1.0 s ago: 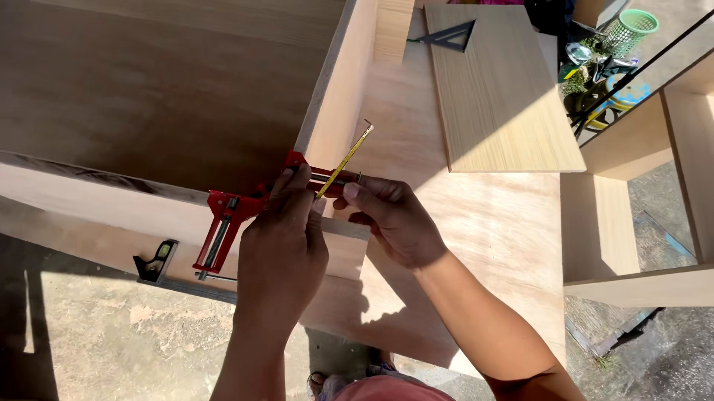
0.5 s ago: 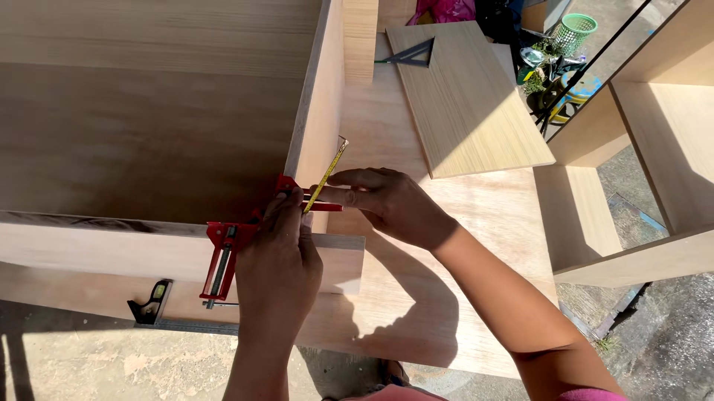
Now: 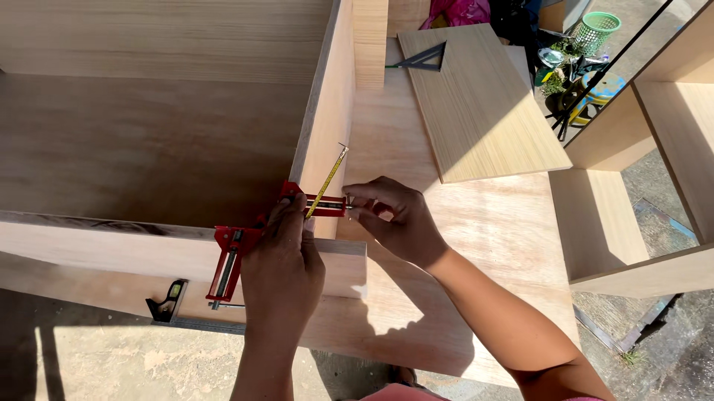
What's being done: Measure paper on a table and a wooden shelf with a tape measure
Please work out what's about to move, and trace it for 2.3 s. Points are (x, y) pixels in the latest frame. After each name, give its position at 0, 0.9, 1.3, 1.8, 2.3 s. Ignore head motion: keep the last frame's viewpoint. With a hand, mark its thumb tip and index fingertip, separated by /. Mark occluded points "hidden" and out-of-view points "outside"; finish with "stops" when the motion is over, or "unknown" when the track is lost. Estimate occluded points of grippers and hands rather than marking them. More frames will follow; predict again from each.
yellow tape measure: (320, 193) (319, 203) (211, 186) (243, 193) (250, 191)
left hand: (305, 225)/(301, 197) (297, 236)/(294, 207) (192, 198)/(181, 227) (224, 207)/(242, 213) (229, 207)/(234, 222)
right hand: (348, 216)/(344, 191) (372, 205)/(365, 184) (264, 321)/(255, 297) (224, 295)/(253, 319) (203, 300)/(182, 291)

